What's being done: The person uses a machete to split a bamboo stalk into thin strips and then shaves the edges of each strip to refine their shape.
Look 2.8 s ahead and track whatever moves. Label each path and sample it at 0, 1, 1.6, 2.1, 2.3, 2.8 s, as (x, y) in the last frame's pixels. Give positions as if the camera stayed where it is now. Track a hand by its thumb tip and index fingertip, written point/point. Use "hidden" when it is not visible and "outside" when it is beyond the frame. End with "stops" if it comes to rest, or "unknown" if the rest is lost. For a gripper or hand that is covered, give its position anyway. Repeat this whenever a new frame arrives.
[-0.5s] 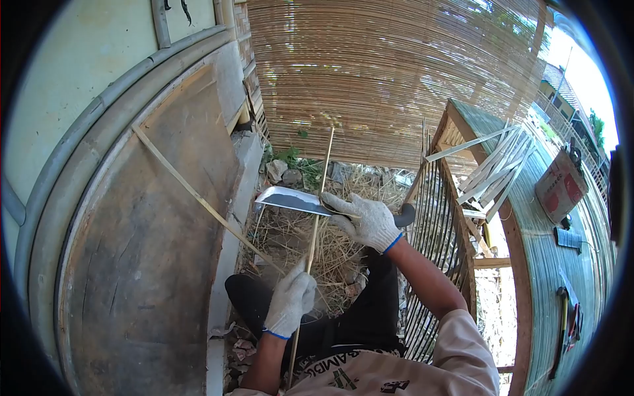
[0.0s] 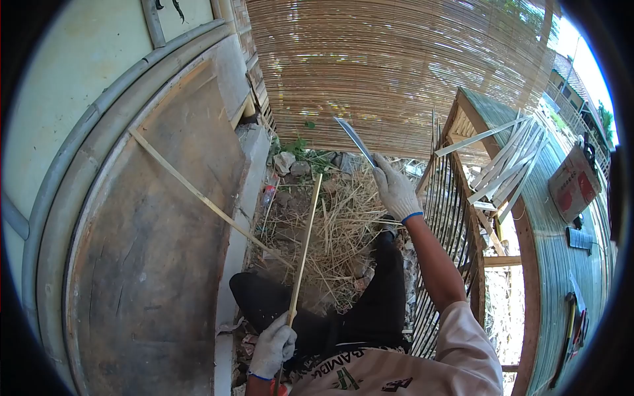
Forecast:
steel machete: (369, 158) (311, 217) (326, 214) (313, 259) (336, 217) (355, 202)
thin bamboo strip: (298, 277) (310, 258) (311, 257) (319, 249) (330, 263) (322, 276)
left hand: (289, 326)/(294, 309) (307, 292)/(306, 268) (307, 302)/(303, 278) (314, 292)/(317, 279) (320, 308)/(320, 286) (313, 315)/(314, 297)
right hand: (374, 173)/(375, 155) (326, 234)/(319, 208) (342, 230)/(338, 200) (330, 271)/(318, 244) (350, 233)/(346, 208) (367, 220)/(368, 191)

